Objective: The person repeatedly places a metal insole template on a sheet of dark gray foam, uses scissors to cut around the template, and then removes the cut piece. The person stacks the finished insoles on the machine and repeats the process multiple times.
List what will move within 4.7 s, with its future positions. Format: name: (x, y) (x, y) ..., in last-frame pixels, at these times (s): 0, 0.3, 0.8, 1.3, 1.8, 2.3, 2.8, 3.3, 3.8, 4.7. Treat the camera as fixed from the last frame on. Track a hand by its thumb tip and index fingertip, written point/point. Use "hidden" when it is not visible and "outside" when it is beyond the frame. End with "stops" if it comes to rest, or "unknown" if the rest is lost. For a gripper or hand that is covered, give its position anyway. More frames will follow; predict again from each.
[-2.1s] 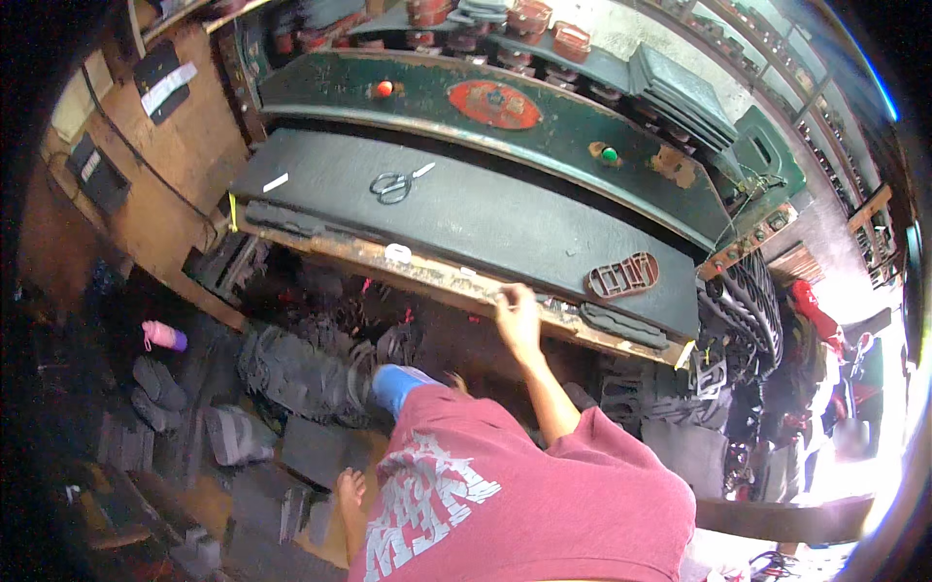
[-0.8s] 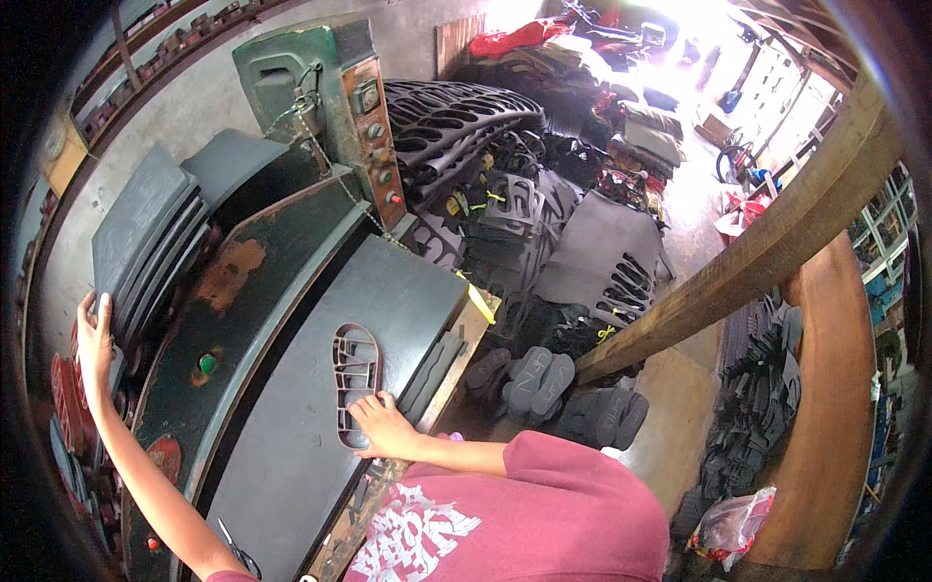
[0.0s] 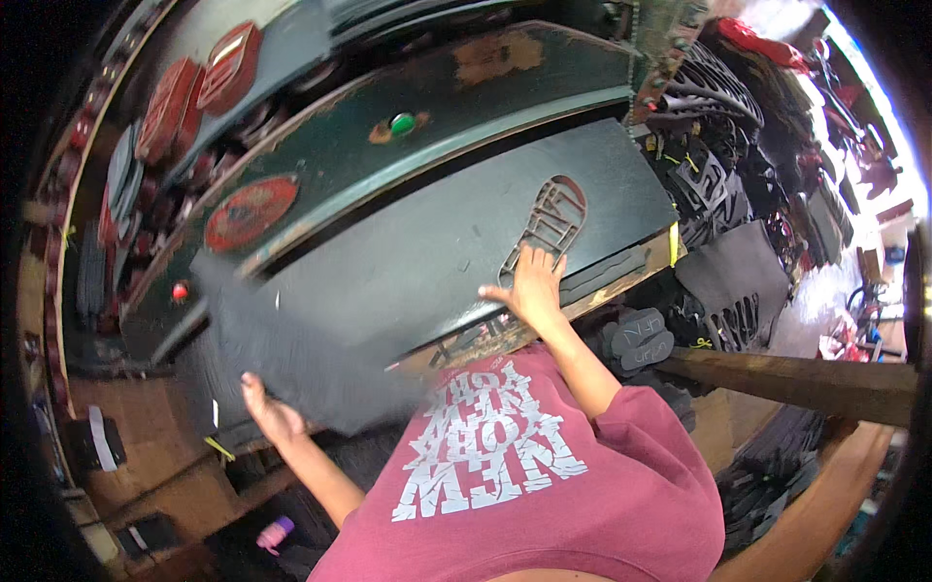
red metal insole template: (545, 233) (555, 234) (604, 249) (574, 239) (544, 216) (542, 221) (520, 235) (422, 253) stops
dark gray foam sheet: (299, 354) (334, 340) (484, 266) (428, 273) (441, 281) (407, 278) stops
left hand: (240, 374)/(239, 361) (308, 381)/(303, 383) (415, 267)/(402, 255) (386, 215)/(375, 184) (438, 350)/(416, 347) (377, 337)/(360, 326) (381, 342)/(360, 330) (387, 321)/(368, 306) (439, 325)/(411, 277) (438, 329)/(414, 277)
right hand: (484, 290)/(527, 247) (524, 254)/(540, 251) (631, 252)/(618, 241) (587, 258)/(589, 255) (534, 254)/(542, 241) (560, 284)/(539, 234) (527, 281)/(518, 247) (449, 303)/(422, 278) (483, 292)/(451, 243) (484, 300)/(452, 252)

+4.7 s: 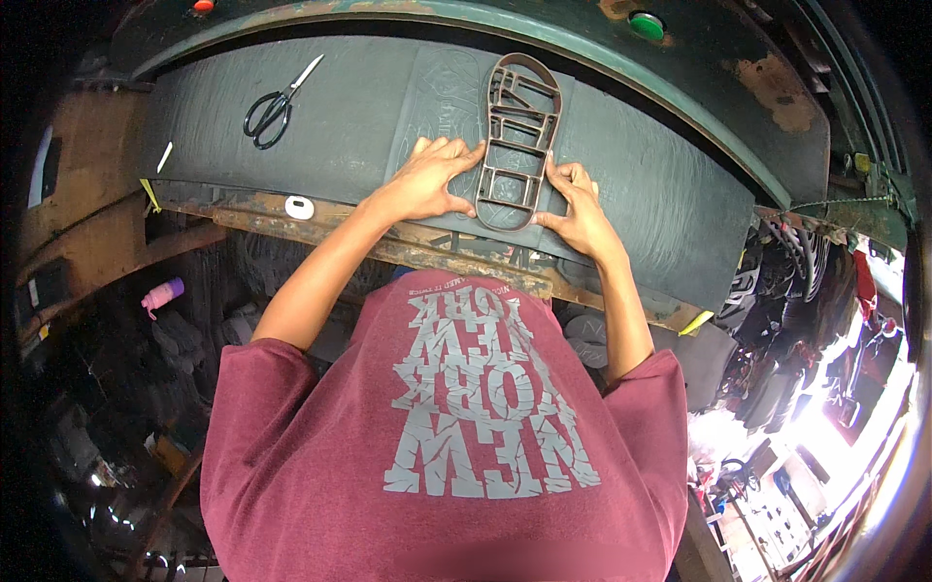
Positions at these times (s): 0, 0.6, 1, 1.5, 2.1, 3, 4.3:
red metal insole template: (515, 141) (516, 143) (517, 143) (516, 143) (516, 141) (516, 145) (511, 167)
left hand: (468, 216)/(486, 148) (467, 212)/(485, 148) (468, 214)/(485, 149) (467, 215)/(484, 151) (462, 179)/(474, 137) (468, 190)/(483, 136) (136, 63)/(126, 54)
right hand: (532, 225)/(543, 158) (532, 225)/(544, 156) (534, 225)/(543, 156) (533, 229)/(543, 158) (547, 207)/(558, 147) (537, 213)/(547, 144) (619, 53)/(708, 51)

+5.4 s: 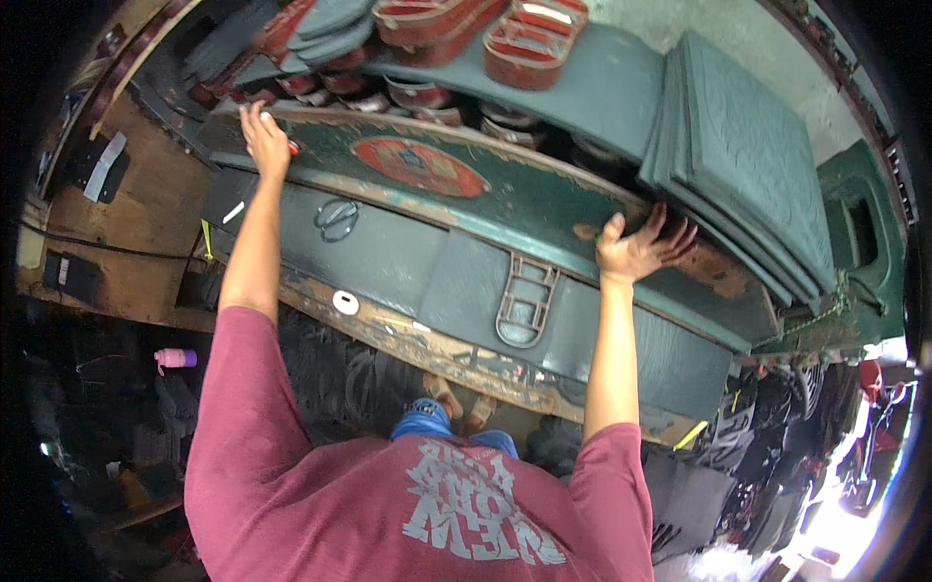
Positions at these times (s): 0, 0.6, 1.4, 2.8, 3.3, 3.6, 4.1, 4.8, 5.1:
left hand: (266, 113)/(260, 100) (279, 118)/(270, 103) (272, 123)/(271, 107) (261, 123)/(263, 112) (268, 123)/(257, 108) (269, 120)/(269, 109) (274, 126)/(267, 115) (424, 284)/(425, 265) (420, 280)/(420, 267)
right hand: (611, 211)/(659, 200) (634, 225)/(684, 216) (658, 238)/(705, 248) (668, 264)/(706, 276) (659, 235)/(696, 239) (646, 229)/(678, 222) (633, 242)/(658, 232) (492, 318)/(517, 297) (494, 317)/(520, 295)

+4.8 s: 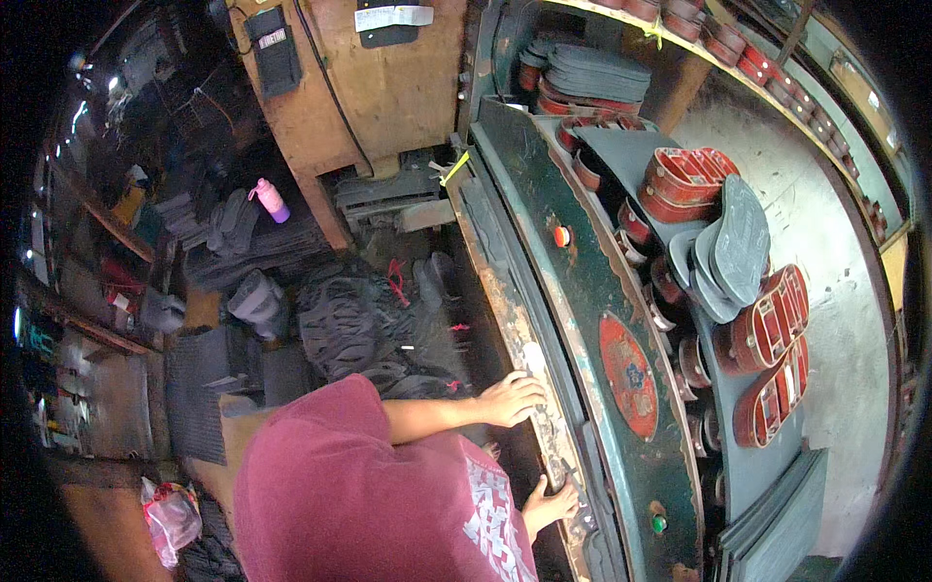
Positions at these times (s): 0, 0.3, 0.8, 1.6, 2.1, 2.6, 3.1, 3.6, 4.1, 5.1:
red metal insole template: hidden hidden hidden (605, 487) (596, 500) (602, 510) (613, 529) (606, 556) (593, 546) (604, 569)
dark gray foam sheet: (589, 471) (589, 471) (589, 471) (589, 471) (581, 473) (579, 472) (552, 457) (576, 458) stops
gray foam insole: hidden hidden hidden hidden hidden hidden (591, 519) (602, 535) (608, 517) (562, 370)
left hand: (530, 412)/(545, 402) (533, 409)/(541, 401) (540, 400)/(542, 390) (507, 419)/(509, 415) (516, 442)/(521, 425) (526, 447)/(531, 430) (514, 419)/(515, 406) (594, 529)/(612, 518) (579, 532)/(606, 519) (512, 338)/(516, 326)
right hand: (543, 475)/(569, 477) (544, 474)/(573, 478) (544, 467)/(571, 469) (531, 508)/(594, 490) (536, 517)/(578, 505) (544, 531)/(587, 515) (581, 566)/(602, 535) (602, 580)/(609, 547) (565, 554)/(579, 545) (553, 534)/(580, 537)

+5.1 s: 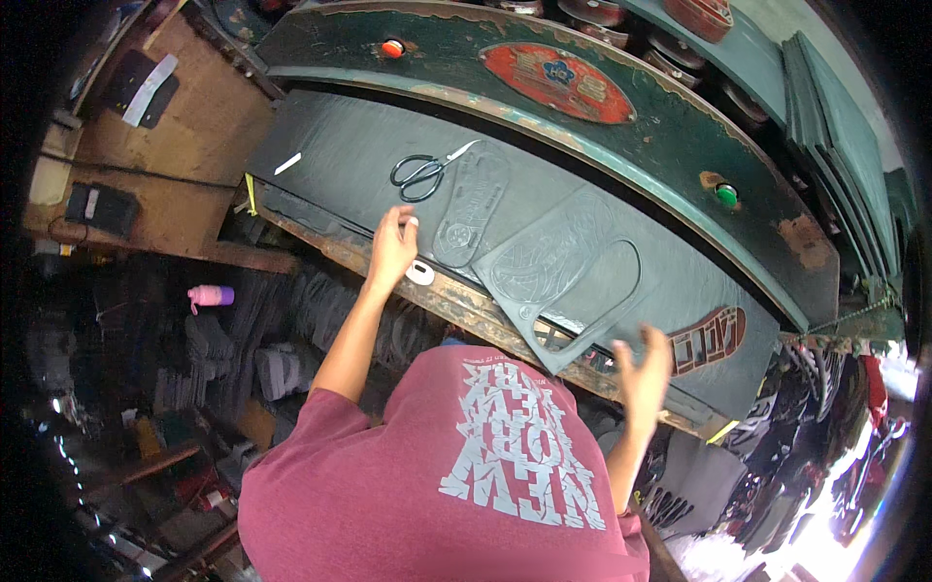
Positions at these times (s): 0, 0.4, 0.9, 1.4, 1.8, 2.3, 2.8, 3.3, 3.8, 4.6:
dark gray foam sheet: (561, 274) (562, 301) (547, 319) (551, 337) (552, 338) (552, 338) (555, 337) (554, 338) (552, 330) (516, 289)
black-handled scissors: (427, 172) (438, 170) (438, 165) (544, 307) (543, 309) (545, 309) (546, 309) (548, 304) (479, 265) (442, 260)
left hand: (414, 220)/(409, 208) (427, 180)/(428, 162) (442, 182)/(432, 164) (558, 309)/(561, 302) (559, 310)/(563, 304) (561, 307)/(565, 303) (561, 308)/(563, 303) (570, 304)/(563, 302) (504, 256)/(513, 247) (460, 244)/(464, 230)
right hand: (619, 349)/(647, 330) (547, 396)/(554, 381) (572, 275)/(596, 244) (577, 280)/(592, 262) (575, 279)/(586, 262) (576, 276)/(588, 264) (577, 276)/(588, 265) (577, 278)/(589, 272) (580, 275)/(597, 257) (565, 378)/(567, 379)

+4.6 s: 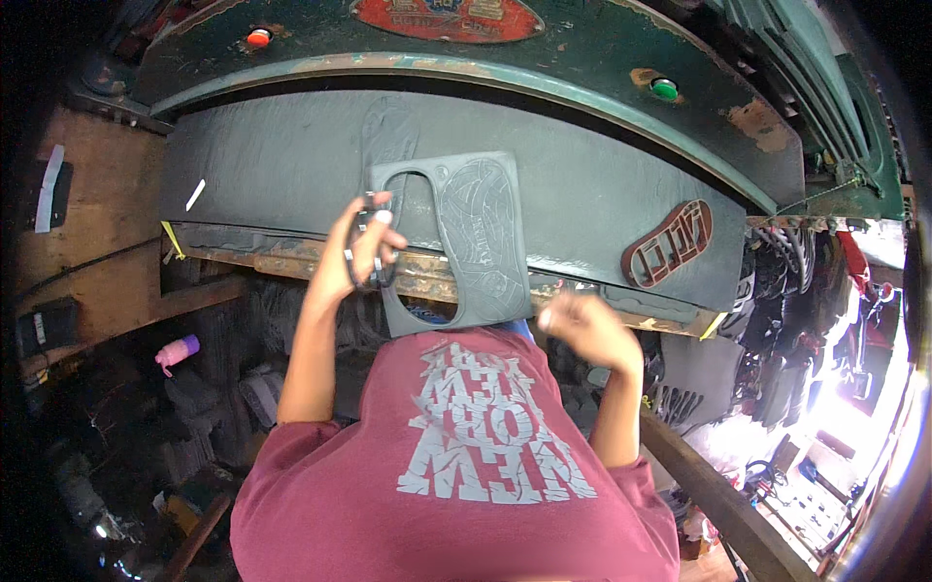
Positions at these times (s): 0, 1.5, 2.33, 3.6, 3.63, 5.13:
dark gray foam sheet: (459, 242) (442, 253) (455, 245) (528, 195) (529, 195) (537, 182)
black-handled scissors: (371, 237) (475, 258) (377, 250) (324, 144) stops
left hand: (384, 214)/(386, 197) (486, 250)/(491, 245) (400, 225)/(407, 206) (479, 206)/(457, 165) (479, 202)/(458, 159) (442, 208)/(431, 171)
right hand: (538, 318)/(541, 318) (494, 209)/(502, 192) (504, 199)/(511, 177) (543, 272)/(549, 234) (536, 273)/(545, 233) (640, 227)/(674, 250)

